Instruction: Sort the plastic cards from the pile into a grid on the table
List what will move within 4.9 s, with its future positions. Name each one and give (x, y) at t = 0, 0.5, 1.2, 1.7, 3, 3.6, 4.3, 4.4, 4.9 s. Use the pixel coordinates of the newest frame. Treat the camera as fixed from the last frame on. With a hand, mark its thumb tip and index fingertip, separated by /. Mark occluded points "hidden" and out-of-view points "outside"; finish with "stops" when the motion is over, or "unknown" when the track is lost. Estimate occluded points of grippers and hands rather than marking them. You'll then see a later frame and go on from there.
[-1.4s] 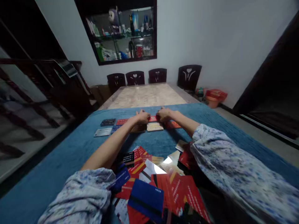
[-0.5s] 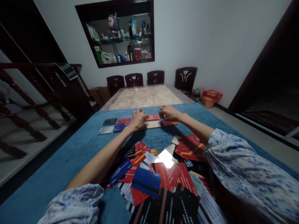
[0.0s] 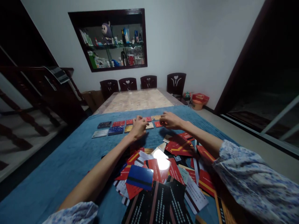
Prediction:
red card with white text: (179, 147) (179, 147) (182, 145) (181, 144) (178, 144) (176, 141) (178, 140) stops
left hand: (144, 128)/(150, 127) (155, 133)/(161, 133) (182, 151)/(179, 150) (179, 152)/(176, 152) (168, 141)/(171, 145) (166, 140)/(172, 137) (164, 143)/(172, 137) stops
right hand: (162, 124)/(162, 126) (173, 132)/(173, 133) (184, 143)/(179, 140) (184, 148)/(179, 144) (187, 143)/(183, 143) (186, 142)/(179, 137) (185, 143)/(177, 136) (185, 143)/(177, 136) (184, 142)/(178, 133)

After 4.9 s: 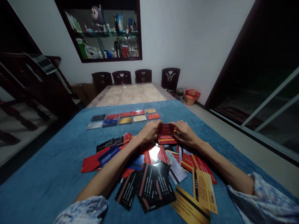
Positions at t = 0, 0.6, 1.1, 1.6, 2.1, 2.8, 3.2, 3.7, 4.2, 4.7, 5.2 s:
red card with white text: (167, 129) (166, 129) (165, 131) (159, 130) (142, 125) (120, 118) (114, 117) (112, 116) (112, 117) stops
left hand: (155, 132)/(162, 127) (157, 133)/(161, 127) (159, 135)/(160, 130) (153, 136)/(153, 133) (134, 129)/(137, 127) (113, 123)/(117, 120) (108, 121)/(112, 119) (107, 120)/(110, 117) (107, 121)/(109, 120) stops
right hand: (172, 132)/(167, 124) (171, 134)/(167, 123) (170, 135)/(167, 127) (166, 134)/(163, 128) (148, 130)/(147, 124) (125, 123)/(127, 119) (121, 120)/(122, 117) (117, 119)/(118, 116) (118, 120)/(118, 117) stops

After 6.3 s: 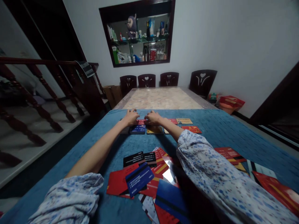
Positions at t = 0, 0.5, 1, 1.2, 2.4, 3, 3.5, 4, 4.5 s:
left hand: (137, 122)/(138, 120) (144, 124)/(146, 125) (157, 131)/(161, 132) (167, 135)/(172, 137) (212, 172)/(209, 172) (212, 174)/(208, 170) (213, 174)/(209, 172) (215, 172)/(208, 174) (215, 170)/(215, 174)
right hand: (145, 123)/(144, 120) (154, 124)/(151, 124) (169, 131)/(167, 132) (183, 136)/(180, 138) (229, 172)/(221, 163) (232, 182)/(218, 164) (232, 181)/(219, 164) (236, 182)/(225, 172) (240, 174)/(232, 175)

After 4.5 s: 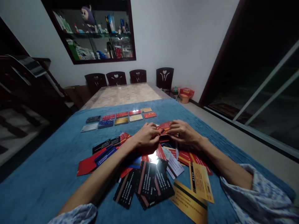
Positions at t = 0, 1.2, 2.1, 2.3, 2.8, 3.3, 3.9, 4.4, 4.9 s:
red card with white text: (164, 134) (161, 129) (160, 128) (161, 129) (160, 130) (159, 130) (147, 129) (136, 126) (125, 123)
left hand: (158, 137)/(159, 140) (152, 131)/(157, 127) (154, 134)/(157, 125) (154, 134)/(156, 126) (153, 135)/(156, 130) (151, 136)/(154, 131) (140, 134)/(142, 128) (129, 133)/(132, 126) (118, 129)/(121, 124)
right hand: (168, 135)/(167, 137) (168, 129)/(164, 126) (166, 133)/(161, 123) (166, 133)/(162, 124) (165, 135)/(161, 126) (163, 135)/(160, 128) (152, 133)/(150, 126) (141, 131)/(140, 124) (130, 127)/(131, 122)

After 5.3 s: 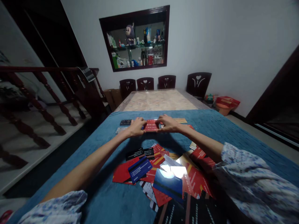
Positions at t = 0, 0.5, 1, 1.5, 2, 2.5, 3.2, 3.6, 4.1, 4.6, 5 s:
red card with white text: (151, 126) (144, 122) (139, 120) (138, 120) (138, 122) (139, 122) (139, 122) (142, 122) stops
left hand: (145, 132)/(147, 127) (139, 126)/(141, 123) (136, 124)/(137, 121) (133, 124)/(136, 123) (133, 126)/(135, 125) (134, 126)/(136, 125) unknown
right hand: (157, 132)/(157, 128) (150, 127)/(151, 123) (146, 123)/(145, 120) (144, 124)/(144, 121) (144, 125)/(144, 123) (145, 125)/(145, 124) (145, 125)/(145, 124) (147, 122)/(145, 119) (157, 119)/(156, 120) (172, 124)/(171, 126) (193, 130)/(191, 132)

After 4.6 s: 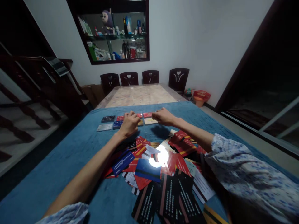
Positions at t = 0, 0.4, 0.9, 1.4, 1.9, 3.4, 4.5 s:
red card with white text: (180, 144) (180, 144) (180, 144) (185, 144) (186, 144) (179, 136) (179, 135)
left hand: (136, 123)/(140, 124) (148, 126)/(153, 127) (166, 134)/(168, 134) (186, 153)/(180, 150) (185, 153)/(180, 151) (172, 138)/(178, 133) (170, 139)/(175, 132)
right hand: (153, 118)/(153, 119) (171, 121)/(170, 123) (186, 133)/(184, 132) (192, 145)/(183, 140) (191, 148)/(182, 144) (190, 138)/(183, 132) (188, 140)/(180, 131)

